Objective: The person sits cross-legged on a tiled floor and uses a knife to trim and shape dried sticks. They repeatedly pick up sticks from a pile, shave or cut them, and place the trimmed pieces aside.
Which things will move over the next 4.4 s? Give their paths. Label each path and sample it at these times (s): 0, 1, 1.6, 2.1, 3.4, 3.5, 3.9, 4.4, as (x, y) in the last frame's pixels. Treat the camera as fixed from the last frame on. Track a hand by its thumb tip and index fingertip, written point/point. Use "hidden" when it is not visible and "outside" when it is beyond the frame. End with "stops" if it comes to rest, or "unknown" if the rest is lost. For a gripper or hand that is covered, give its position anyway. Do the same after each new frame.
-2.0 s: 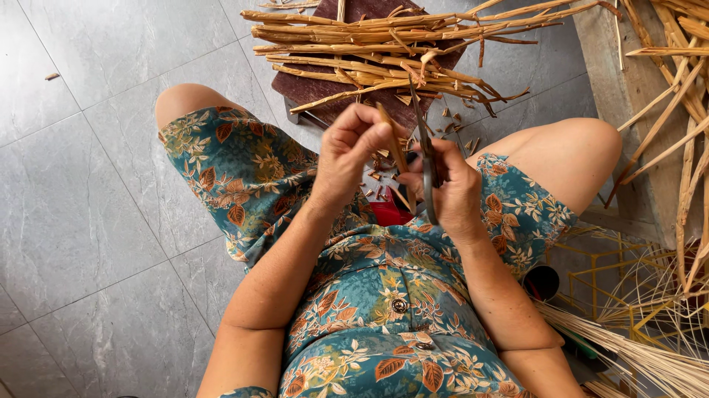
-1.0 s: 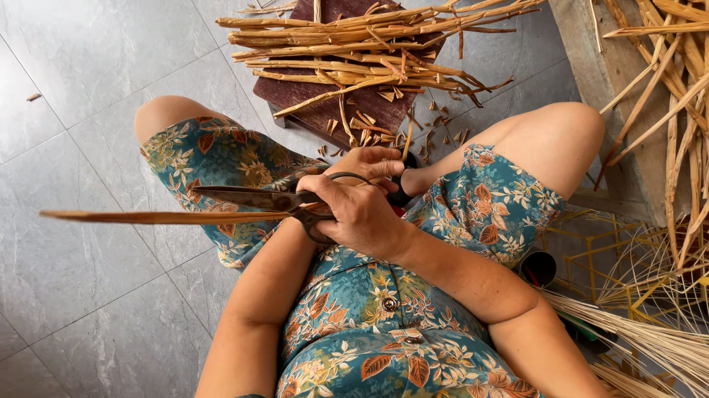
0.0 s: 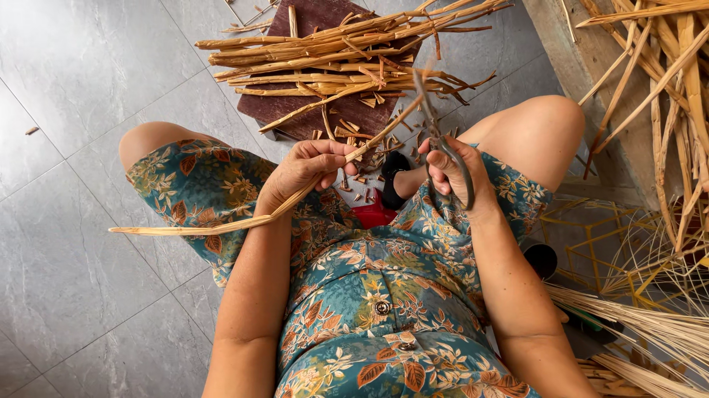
dark metal scissors: (439, 142) (544, 88) (530, 96) (396, 136) (397, 113) (402, 121) (420, 168) (406, 168)
dried tan plant stalk: (301, 192) (430, 42) hidden hidden hidden hidden hidden hidden
dried tan plant stalk: (352, 91) (352, 91) (352, 91) (342, 89) (296, 119) (294, 122) (349, 174) (359, 158)
left hand: (340, 160)/(354, 154) (314, 117)/(322, 114) (273, 84)/(288, 101) (275, 88)/(291, 99) (239, 55)/(250, 40) (262, 71)/(271, 52) (346, 129)/(355, 120) (376, 143)/(362, 133)
right hand: (432, 155)/(425, 151) (560, 114)/(566, 73) (507, 98)/(528, 75) (392, 158)/(398, 130) (386, 130)/(393, 102) (388, 135)/(398, 105) (399, 204)/(410, 144) (383, 208)/(405, 156)

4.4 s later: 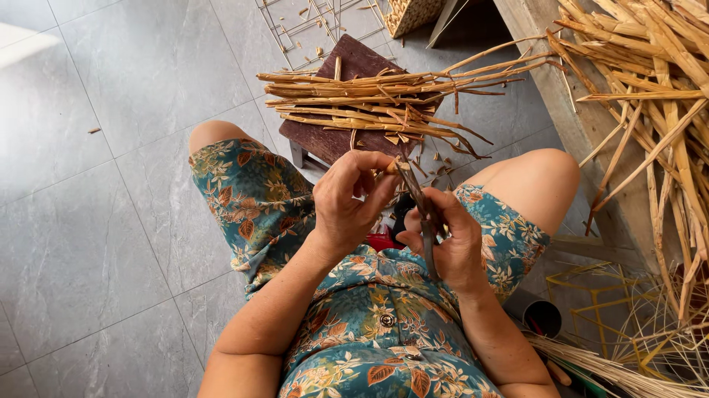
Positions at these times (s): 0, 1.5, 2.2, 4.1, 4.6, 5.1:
dark metal scissors: (421, 205) (429, 198) (384, 166) hidden (525, 167) (447, 161)
dried tan plant stalk: (382, 182) (375, 175) (331, 156) hidden hidden hidden
dried tan plant stalk: hidden hidden hidden (377, 131) (377, 131) (364, 147)
left hand: (398, 176)/(386, 165) (294, 149)/(294, 145) (435, 201)/(457, 166) (284, 112)/(296, 98) (326, 124)/(326, 130) (314, 123)/(312, 133)
right hand: (396, 239)/(421, 193) (417, 203)/(426, 176) (390, 171)/(394, 145) outside (505, 157)/(517, 149) (431, 174)/(440, 163)

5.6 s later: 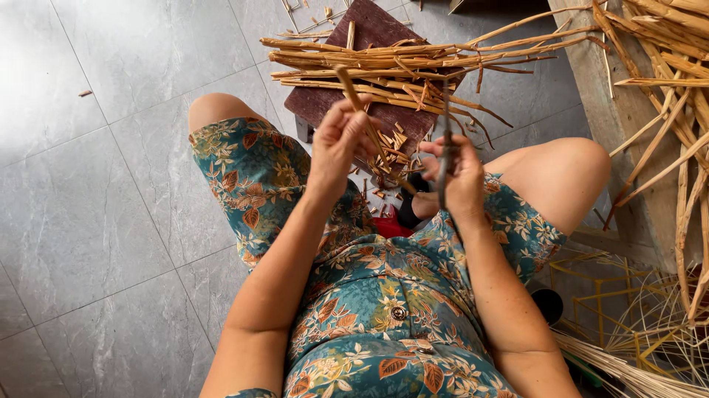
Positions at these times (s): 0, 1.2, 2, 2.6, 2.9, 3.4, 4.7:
dark metal scissors: (446, 149) (378, 239) (428, 173) (423, 201) (422, 202) (403, 212) (473, 180)
dried tan plant stalk: (373, 135) (409, 194) (404, 201) (405, 197) (405, 209) (383, 187) (353, 189)
left hand: (362, 114)/(367, 101) (387, 170)/(404, 169) (417, 184)/(417, 173) (396, 175)/(398, 169) (401, 179)/(398, 178) (350, 157)/(357, 158) (352, 175)/(374, 156)
right hand: (426, 156)/(434, 144) (362, 251)/(361, 234) (402, 195)/(401, 175) (393, 234)/(427, 176) (395, 234)/(423, 183) (380, 222)/(394, 190) (464, 200)/(452, 178)

